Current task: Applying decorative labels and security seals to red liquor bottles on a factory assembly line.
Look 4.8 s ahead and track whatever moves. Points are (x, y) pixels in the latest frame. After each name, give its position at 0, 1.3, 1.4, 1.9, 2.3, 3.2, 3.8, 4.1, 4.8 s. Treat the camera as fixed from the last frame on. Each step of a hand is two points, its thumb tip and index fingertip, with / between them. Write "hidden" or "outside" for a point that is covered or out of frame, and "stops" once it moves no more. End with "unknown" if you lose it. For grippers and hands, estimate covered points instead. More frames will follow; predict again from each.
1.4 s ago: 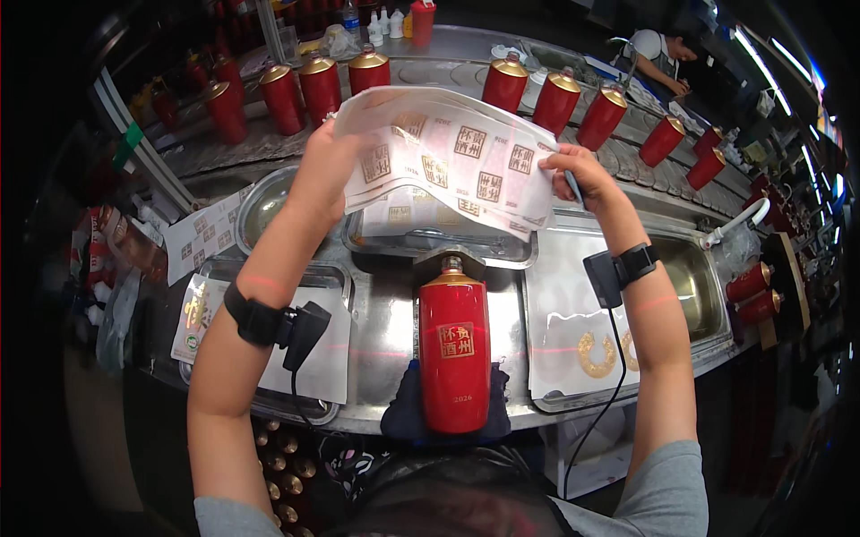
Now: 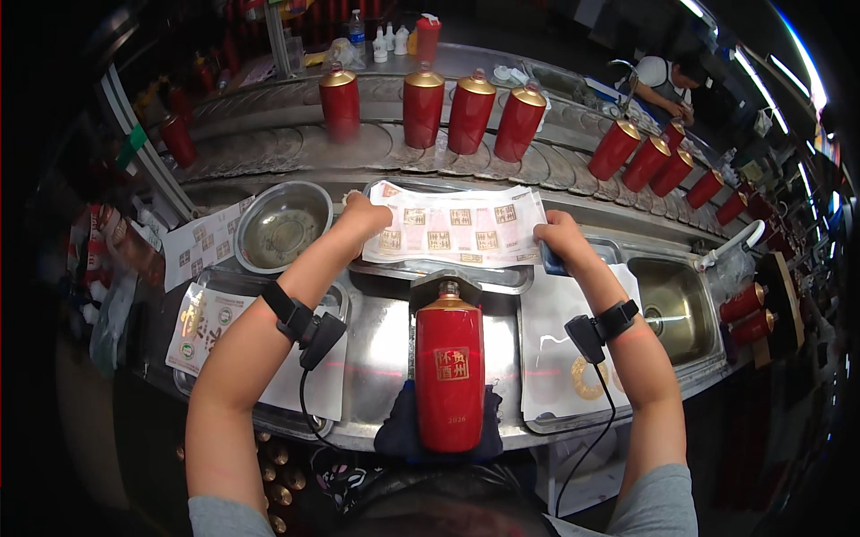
small dark blue squeegee: (551, 258) (543, 291) (544, 287) (543, 289) (541, 293) (562, 350) (504, 404) hidden hidden
left hand: (389, 219)/(368, 211) (358, 237)/(342, 216) (355, 235)/(340, 214) (365, 216)/(358, 207) (327, 218)/(314, 203) (319, 225)/(299, 199) (296, 232)/(286, 207) (414, 339)/(396, 304) (432, 367)/(401, 307)
right hand: (534, 233)/(530, 228) (526, 264)/(526, 255) (527, 262)/(527, 251) (526, 260)/(524, 250) (524, 263)/(522, 251) (543, 300)/(545, 275) (462, 347)/(482, 311) (452, 341)/(480, 303) (441, 362)/(472, 306)

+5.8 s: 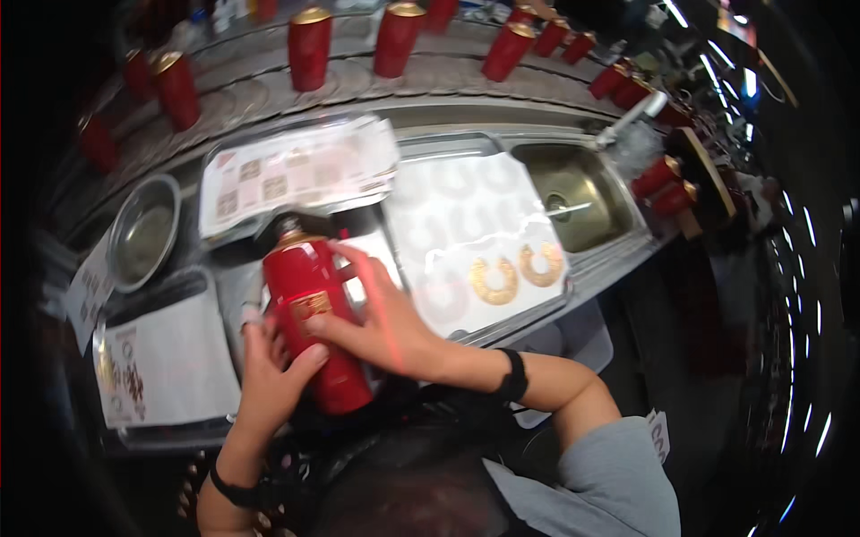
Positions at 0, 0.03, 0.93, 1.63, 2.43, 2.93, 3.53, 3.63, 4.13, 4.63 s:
red liquor bottle with gold label: (316, 320) (315, 318) (324, 315) (332, 317) (334, 317) (331, 317) (330, 316) (329, 317) (328, 315) (321, 316)
left hand: (329, 341)/(286, 293) (322, 341)/(280, 296) (324, 350)/(282, 283) (335, 337)/(298, 312) (337, 344)/(301, 313) (334, 346)/(291, 298) (299, 309)/(276, 266) (298, 309)/(274, 266) (294, 305)/(276, 268) (288, 299)/(278, 291)
right hand: (327, 319)/(352, 235) (322, 318)/(346, 238) (325, 330)/(347, 239) (316, 292)/(344, 243) (333, 307)/(343, 244) (332, 306)/(340, 243) (330, 299)/(338, 248) (327, 298)/(336, 247) (324, 289)/(336, 246) (316, 293)/(329, 245)

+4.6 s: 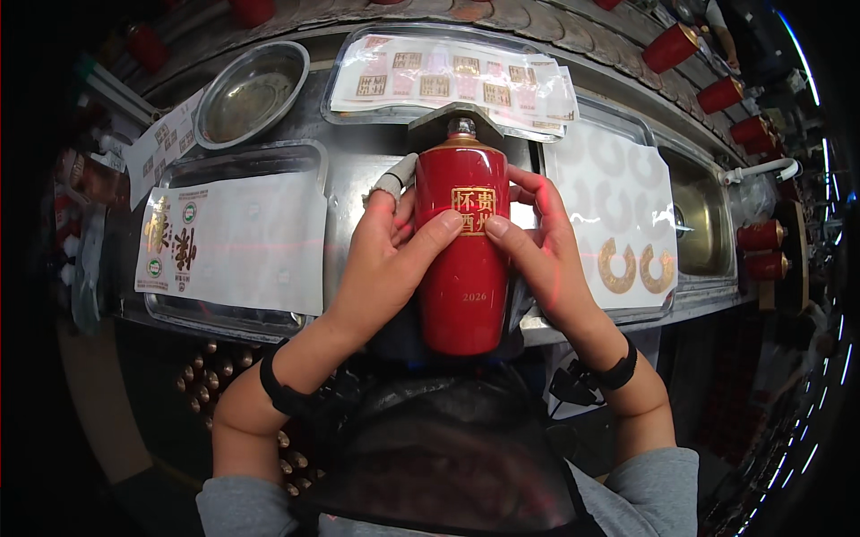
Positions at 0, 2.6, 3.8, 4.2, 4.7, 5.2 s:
red liquor bottle with gold label: (462, 240) (462, 239) (472, 242) (469, 232) (468, 236) (526, 257)
small dark blue squeegee: hidden (552, 160) (556, 188) (508, 330) (546, 316) (592, 336)
left hand: (456, 214)/(432, 199) (446, 256)/(424, 183) (436, 258)/(439, 184) (463, 332)/(444, 242) (382, 134)/(393, 133) (477, 137)/(459, 127)
right hand: (494, 219)/(506, 171) (514, 202)/(529, 179) (521, 203)/(533, 187) (507, 327)/(501, 309) (499, 342)/(533, 269) (543, 345)/(574, 292)

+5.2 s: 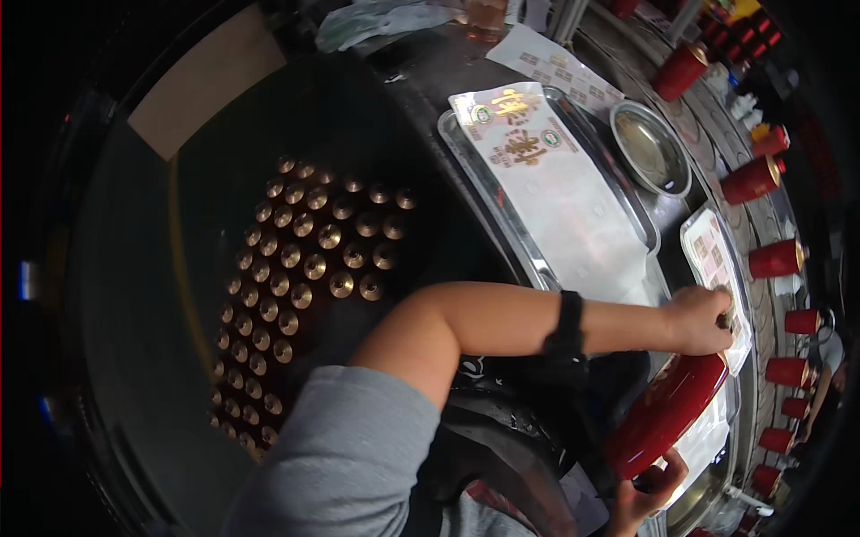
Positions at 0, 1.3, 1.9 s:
red liquor bottle with gold label: (671, 407) (337, 325) (323, 297)
small dark blue squeegee: (649, 479) (622, 391) (624, 401)
left hand: (726, 334)/(714, 318) (333, 329)/(333, 327) (330, 263)/(321, 247)
right hand: (616, 463)/(665, 447) (607, 396)/(630, 352) (616, 394)/(627, 369)

